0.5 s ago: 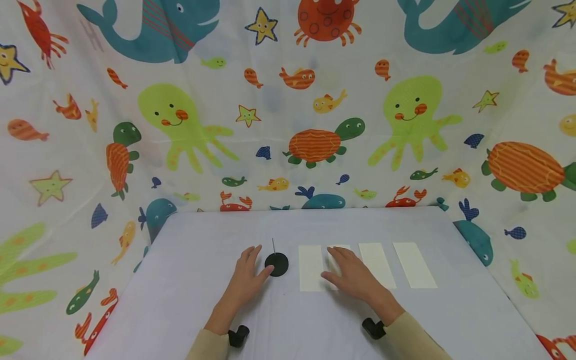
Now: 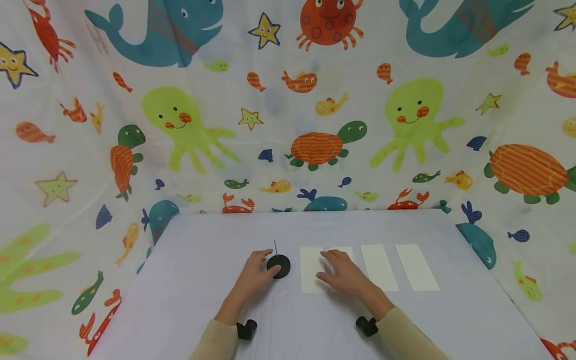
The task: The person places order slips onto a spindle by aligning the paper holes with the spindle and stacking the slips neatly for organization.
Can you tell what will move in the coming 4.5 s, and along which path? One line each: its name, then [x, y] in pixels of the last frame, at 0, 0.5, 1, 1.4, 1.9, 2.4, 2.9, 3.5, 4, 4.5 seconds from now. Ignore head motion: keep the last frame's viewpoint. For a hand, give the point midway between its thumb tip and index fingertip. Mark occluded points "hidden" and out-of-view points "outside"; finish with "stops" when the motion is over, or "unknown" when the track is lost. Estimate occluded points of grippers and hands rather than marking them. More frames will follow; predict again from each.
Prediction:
white paper order slip: [313, 270] [313, 270] [313, 270] [313, 270] [311, 272] [314, 268] [312, 266] [309, 259] [308, 255] [303, 252]
right hand: [314, 265] [312, 269] [312, 273] [312, 274] [312, 274] [311, 269] [311, 268] [310, 262] [308, 259] [304, 254]

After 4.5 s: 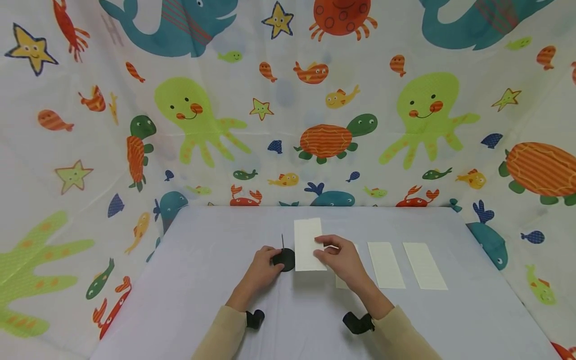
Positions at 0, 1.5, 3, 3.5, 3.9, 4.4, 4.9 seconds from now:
white paper order slip: [310, 245] [294, 241] [291, 249] stops
left hand: [276, 259] [267, 228] [274, 227] stops
right hand: [310, 247] [296, 243] [292, 251] stops

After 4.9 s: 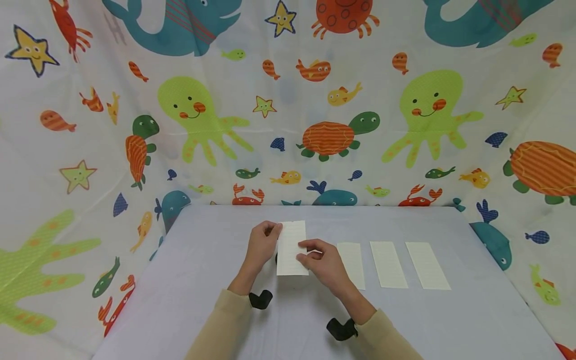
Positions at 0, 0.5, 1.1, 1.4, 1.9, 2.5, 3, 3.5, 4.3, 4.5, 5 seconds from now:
white paper order slip: [292, 248] [292, 249] [291, 252] [292, 255] [291, 262] [292, 268] stops
left hand: [275, 227] [276, 228] [276, 232] [276, 237] [276, 242] [276, 247] [277, 251] [281, 255] stops
right hand: [293, 252] [292, 253] [291, 254] [292, 259] [292, 269] [293, 277] [293, 279] [294, 281] [312, 277] [320, 275] [337, 269]

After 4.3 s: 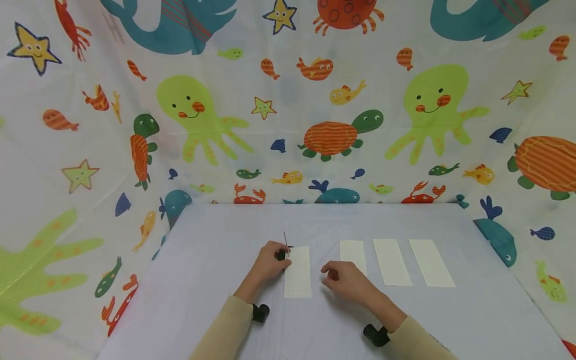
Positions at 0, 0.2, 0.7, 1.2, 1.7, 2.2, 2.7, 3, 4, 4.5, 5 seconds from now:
white paper order slip: [354, 256] [354, 256] [354, 256] [354, 256] [354, 256] [349, 267] [345, 267] [347, 263] [332, 255] [322, 253] [315, 250]
right hand: [318, 280] [325, 278] [343, 271] [353, 265] [353, 267] [351, 268] [348, 263] [348, 261] [335, 258] [325, 257] [317, 255]

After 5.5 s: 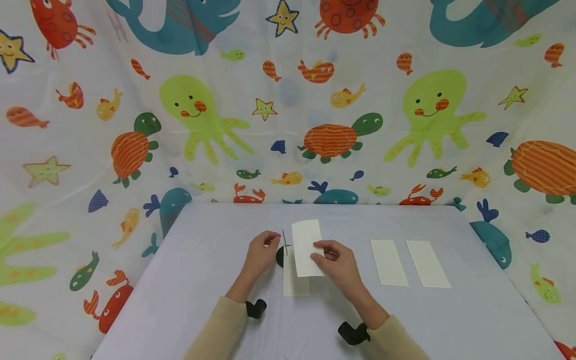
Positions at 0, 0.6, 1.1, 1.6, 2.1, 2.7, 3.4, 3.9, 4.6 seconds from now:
white paper order slip: [308, 248] [299, 244] [294, 246] [293, 245] [291, 245] [293, 248] [292, 255] [294, 263] [295, 267]
left hand: [274, 239] [274, 222] [277, 223] [277, 224] [275, 224] [279, 226] [278, 234] [278, 240] [280, 247]
right hand: [308, 252] [298, 247] [293, 248] [292, 248] [290, 247] [293, 250] [292, 262] [295, 272] [298, 279]

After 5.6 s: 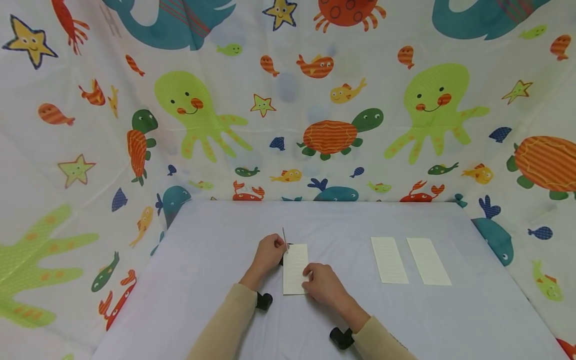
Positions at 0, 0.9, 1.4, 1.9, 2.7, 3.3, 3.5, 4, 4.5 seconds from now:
right hand: [300, 283] [300, 285] [306, 289] [324, 289] [354, 271] [372, 260] [378, 256] [387, 261] [386, 263]

